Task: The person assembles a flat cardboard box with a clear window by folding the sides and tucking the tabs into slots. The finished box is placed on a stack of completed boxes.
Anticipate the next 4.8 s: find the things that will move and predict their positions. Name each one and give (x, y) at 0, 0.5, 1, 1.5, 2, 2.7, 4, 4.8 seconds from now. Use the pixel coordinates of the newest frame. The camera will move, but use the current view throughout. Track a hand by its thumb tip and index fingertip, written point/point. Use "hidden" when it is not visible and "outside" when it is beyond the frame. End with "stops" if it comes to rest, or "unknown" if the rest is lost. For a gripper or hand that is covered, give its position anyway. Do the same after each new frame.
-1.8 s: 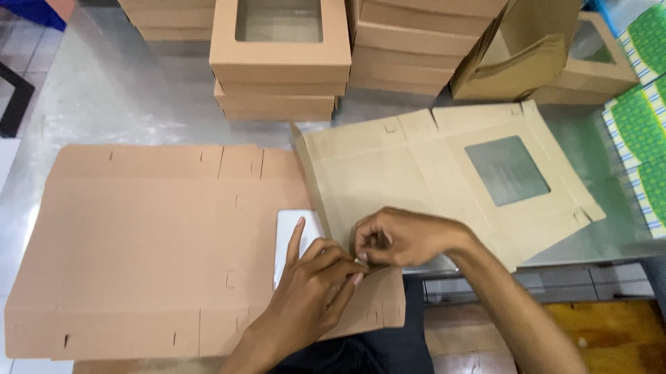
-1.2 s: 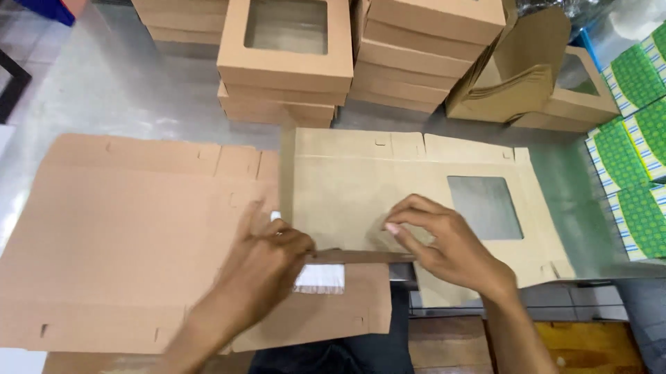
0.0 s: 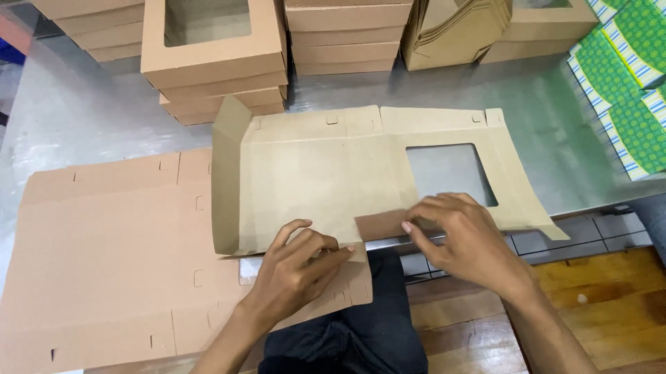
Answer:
brown cardboard box with clear window lid: (375, 179) (365, 178) (353, 183) (353, 184) (349, 182) (352, 181) (351, 183) (356, 187)
left hand: (340, 253)/(350, 249) (340, 253)/(345, 259) (326, 251)/(329, 253) (331, 249)/(332, 253) (330, 249)/(332, 253) (339, 249)/(336, 255) (336, 248)/(337, 243) (292, 146)/(287, 113)
right hand: (404, 229)/(403, 226) (375, 226)/(369, 236) (333, 227)/(327, 235) (333, 229)/(333, 233) (331, 229)/(327, 235) (350, 236)/(353, 245) (338, 233)/(338, 229) (366, 264)/(354, 268)

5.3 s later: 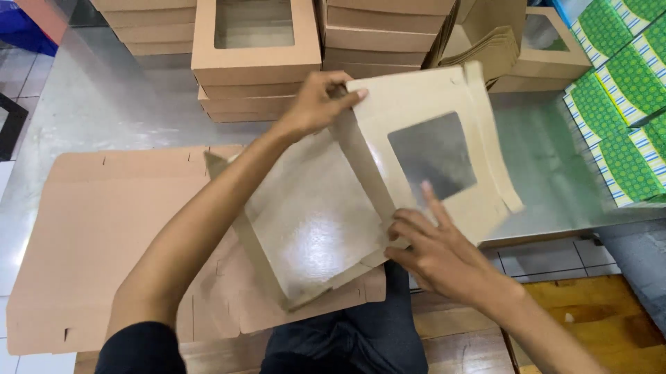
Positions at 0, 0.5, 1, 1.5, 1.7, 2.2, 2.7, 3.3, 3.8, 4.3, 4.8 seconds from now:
brown cardboard box with clear window lid: (369, 182) (341, 143) (311, 165) (291, 180) (281, 175) (271, 165) (274, 164) (266, 155) (262, 157) (257, 152) (251, 160)
left hand: (366, 92)/(358, 100) (252, 124)/(257, 119) (246, 197)/(250, 190) (283, 257)/(262, 290) (267, 250)/(283, 239) (262, 236)/(275, 280) (364, 253)/(367, 221) (371, 194)/(376, 194) (379, 189)/(389, 185) (370, 201)/(379, 199) (369, 201)/(372, 201)
right hand: (403, 259)/(384, 253) (432, 146)/(420, 143) (374, 147)/(353, 108) (343, 121)/(319, 113) (324, 118)/(301, 110) (383, 139)/(364, 150) (427, 217)/(410, 205) (401, 226)/(405, 214) (392, 211)/(382, 214) (388, 202)/(383, 209) (383, 203)/(380, 209)

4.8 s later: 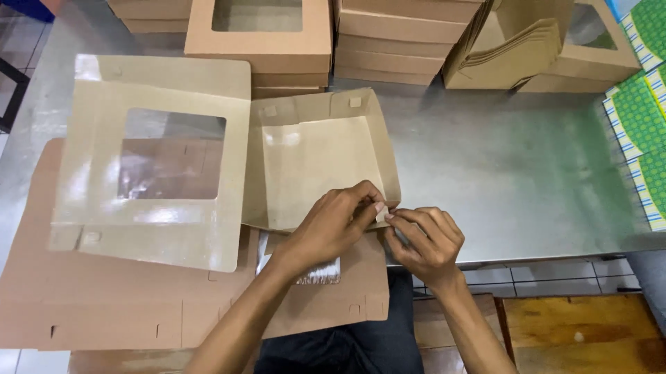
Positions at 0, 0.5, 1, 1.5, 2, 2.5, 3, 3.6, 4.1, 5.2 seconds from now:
brown cardboard box with clear window lid: (248, 161) (247, 164) (249, 163) (254, 162) (250, 163) (245, 164) (241, 162) (249, 159) (246, 168) (254, 175)
left hand: (375, 214)/(379, 214) (379, 200)/(383, 201) (379, 202)/(384, 204) (382, 207)/(389, 208) (377, 216)/(389, 213) (364, 213)/(374, 201) (369, 208)/(371, 212) (383, 210)/(385, 215) (379, 201)/(383, 200) (290, 233)/(295, 230)
right hand: (391, 215)/(387, 222) (393, 207)/(385, 217) (394, 210)/(385, 219) (398, 213)/(393, 226) (399, 211)/(390, 222) (383, 218)/(393, 217) (373, 238)/(389, 218) (387, 232)/(395, 225) (390, 220)/(391, 217) (336, 238)/(334, 228)

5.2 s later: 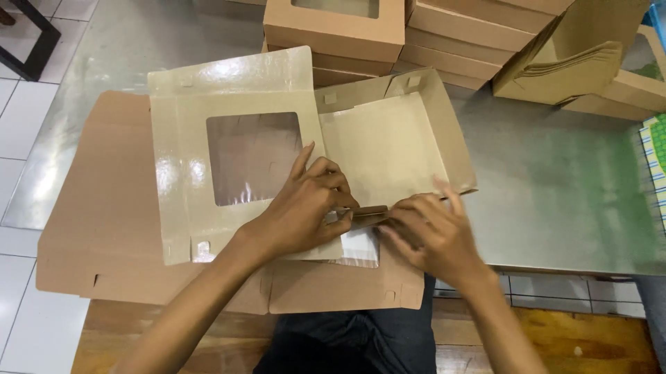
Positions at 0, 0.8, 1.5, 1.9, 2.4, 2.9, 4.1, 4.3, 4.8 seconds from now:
brown cardboard box with clear window lid: (317, 156) (335, 160) (352, 167) (357, 171) (361, 164) (365, 166) (348, 178) (352, 174) (377, 168)
left hand: (348, 217)/(352, 214) (365, 211)/(365, 213) (380, 226)/(385, 228) (385, 233)/(388, 235) (386, 228)/(389, 230) (376, 226)/(391, 217) (381, 234)/(392, 228) (389, 212)/(403, 209) (252, 157)/(213, 117)
right hand: (386, 227)/(387, 217) (376, 219)/(377, 232) (397, 229)/(394, 244) (399, 234)/(395, 246) (393, 232)/(391, 243) (383, 245)/(377, 236) (382, 245)/(380, 242) (387, 239)/(385, 238) (392, 235)/(390, 230)

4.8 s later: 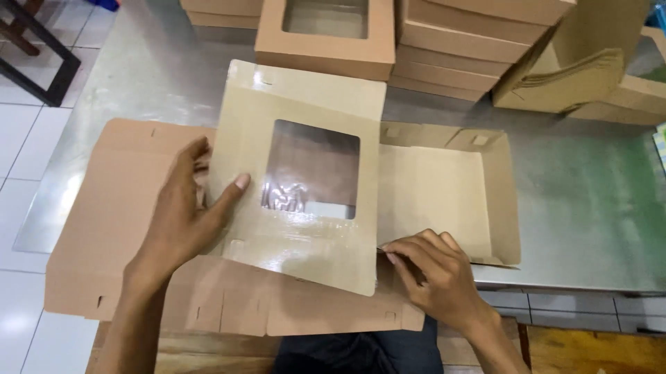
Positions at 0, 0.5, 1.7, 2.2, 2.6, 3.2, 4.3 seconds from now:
brown cardboard box with clear window lid: (369, 187) (343, 185) (371, 134) (396, 109) (387, 97) (377, 84) (378, 100)
left hand: (242, 180)/(207, 142) (143, 202)/(221, 141) (310, 61)/(325, 29) (328, 40)/outside (554, 85)/outside (477, 66)/(466, 39) (470, 107)/(466, 98)
right hand: (388, 254)/(386, 249) (359, 255)/(355, 252) (441, 201)/(431, 195) (526, 58)/(529, 101) (496, 89)/(505, 119) (495, 67)/(501, 47) (481, 99)/(477, 100)

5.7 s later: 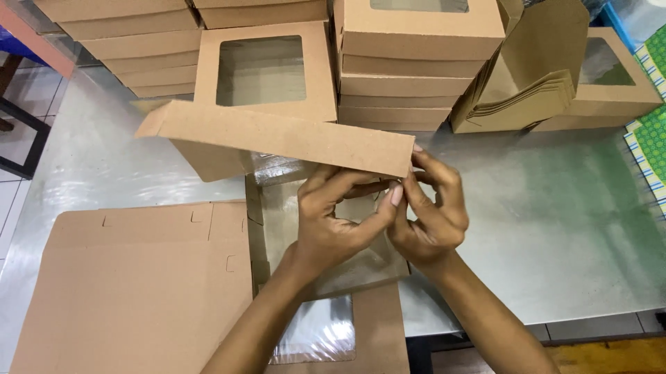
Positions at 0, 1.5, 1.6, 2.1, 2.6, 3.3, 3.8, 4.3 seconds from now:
brown cardboard box with clear window lid: (307, 182) (329, 218) (327, 222) (315, 180) (326, 212) (344, 230) (384, 239) (368, 251)
left hand: (400, 192)/(391, 169) (407, 174)/(423, 161) (401, 172)/(418, 161) (401, 160)/(391, 153) (406, 225)/(408, 194) (273, 230)/(270, 223) (330, 297)/(330, 298) (318, 310)/(314, 299)
right hand: (400, 181)/(398, 171) (446, 163)/(450, 168) (446, 166)/(451, 172) (421, 155)/(429, 162) (454, 143)/(463, 149) (484, 202)/(503, 188) (370, 271)/(377, 266) (343, 294)/(349, 288)

